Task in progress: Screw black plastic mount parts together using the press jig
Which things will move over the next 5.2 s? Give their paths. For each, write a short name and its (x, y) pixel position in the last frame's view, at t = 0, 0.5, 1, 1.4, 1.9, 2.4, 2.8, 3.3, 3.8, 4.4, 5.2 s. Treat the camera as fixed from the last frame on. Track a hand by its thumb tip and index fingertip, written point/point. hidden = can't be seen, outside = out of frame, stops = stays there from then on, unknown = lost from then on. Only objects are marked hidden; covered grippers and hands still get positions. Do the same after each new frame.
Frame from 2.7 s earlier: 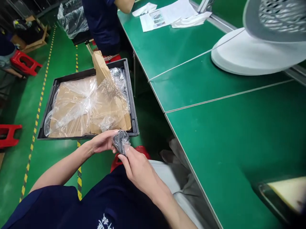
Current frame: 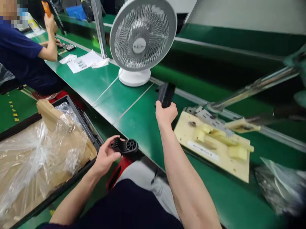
black ribbed clamp bracket: (124, 146) (142, 156) (166, 187) (176, 196) (180, 203) (200, 217) (205, 223) (253, 186) (232, 157) (241, 163) (241, 163)
black rectangular mount housing: (166, 95) (156, 117) stops
black knob screw: hidden (173, 180) (198, 220) (225, 225) (208, 224) outside outside (236, 178) (223, 153) (232, 160) (232, 160)
clear ROTOR bag of metal clips: (280, 188) (280, 188) (280, 188) (280, 188) (280, 188) (280, 188) (280, 188) (280, 188) (280, 188) (280, 188) outside
left hand: (121, 154)/(119, 138) (138, 168)/(135, 147) (159, 181)/(163, 186) (176, 205)/(165, 186) (170, 211)/(185, 208) outside/(197, 209) outside/(210, 216) (227, 179)/(241, 170) (217, 154)/(228, 144) (205, 171)/(250, 172) outside
right hand: (154, 106)/(160, 106) (171, 158)/(166, 164) (200, 220)/(182, 203) outside/(214, 207) outside/(198, 207) (199, 228)/(203, 210) (198, 224)/(210, 218) (232, 191)/(257, 174) (232, 167)/(240, 149) outside outside

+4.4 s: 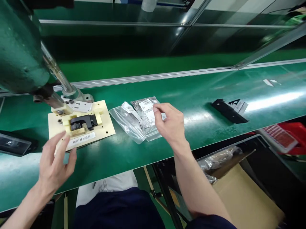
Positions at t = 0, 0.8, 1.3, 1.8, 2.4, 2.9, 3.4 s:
clear ROTOR bag of metal clips: (128, 122) (132, 122) (133, 122) (137, 132) (132, 138) (128, 138) (132, 140)
left hand: (75, 147)/(71, 135) (135, 125)/(132, 133) (126, 118)/(125, 122) (131, 104)/(126, 122) (138, 113)/(135, 125) (121, 136)/(124, 139) (128, 124)/(136, 131)
right hand: (155, 111)/(147, 109) (140, 121)/(138, 128) (144, 121)/(141, 111) unknown

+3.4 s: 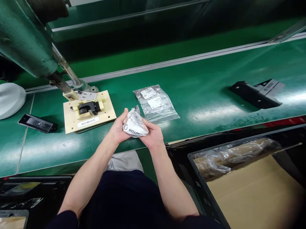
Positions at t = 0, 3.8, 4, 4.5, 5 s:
clear ROTOR bag of metal clips: (135, 124) (133, 100) (135, 106) (131, 106) (131, 106)
tiny metal retaining clip: hidden hidden hidden (135, 103) (127, 108)
left hand: (129, 109)/(136, 114) (136, 103)/(136, 107) (124, 102)/(127, 103) (132, 100)/(132, 100) (127, 104)/(127, 106)
right hand: (140, 118)/(137, 117) (131, 98)/(132, 97) (139, 103)/(141, 95) (137, 104)/(134, 101) (130, 108)/(126, 106)

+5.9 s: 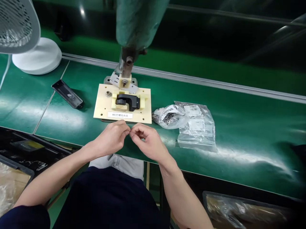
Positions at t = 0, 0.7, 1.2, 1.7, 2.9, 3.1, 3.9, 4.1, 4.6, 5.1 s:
tiny metal retaining clip: (130, 131) (126, 126) (123, 129) (119, 128) (125, 88) stops
left hand: (125, 130)/(128, 138) (125, 126)/(125, 130) (123, 131)/(121, 130) (120, 128)/(121, 131) (129, 87)/(123, 90) (128, 86)/(124, 90) (128, 84)/(121, 84) (127, 84)/(121, 83) (129, 87)/(123, 85) (124, 86)/(121, 84)
right hand: (131, 133)/(133, 138) (127, 127)/(126, 131) (127, 131)/(124, 134) (122, 129)/(122, 134) (132, 93)/(131, 96) (128, 88)/(128, 91) (127, 87)/(127, 92) (127, 87)/(127, 91) (127, 86)/(125, 89) (128, 86)/(126, 89)

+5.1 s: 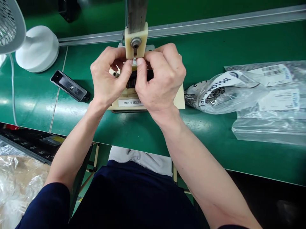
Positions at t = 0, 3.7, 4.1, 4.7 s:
black ribbed clamp bracket: (149, 74) (149, 74) (149, 74) (152, 91)
black knob screw: (132, 83) (132, 83) (132, 83) (139, 85)
left hand: (133, 59)/(129, 57) (103, 123)/(106, 120) (102, 123)/(106, 122) (80, 113)/(75, 107)

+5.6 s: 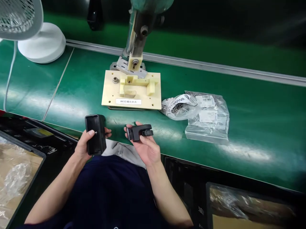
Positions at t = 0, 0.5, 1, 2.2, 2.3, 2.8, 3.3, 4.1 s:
black ribbed clamp bracket: (139, 132) (149, 135) (128, 141) (121, 161) (121, 162) (117, 170) (119, 168) (122, 157)
black rectangular mount housing: (96, 134) (110, 137) (109, 138) (104, 152) (103, 153) (101, 154) (99, 156) (107, 143)
left hand: (96, 128)/(103, 125) (104, 127)/(109, 129) (112, 136)/(110, 135) (105, 150)/(107, 147) (104, 152)/(106, 148) (101, 155)/(104, 152) (102, 164)/(102, 158) (105, 147)/(111, 142)
right hand: (142, 133)/(137, 124) (142, 130)/(149, 125) (126, 141)/(134, 135) (110, 165)/(113, 154) (109, 168)/(113, 155) (107, 174)/(110, 156) (106, 175)/(108, 159) (112, 162)/(114, 150)

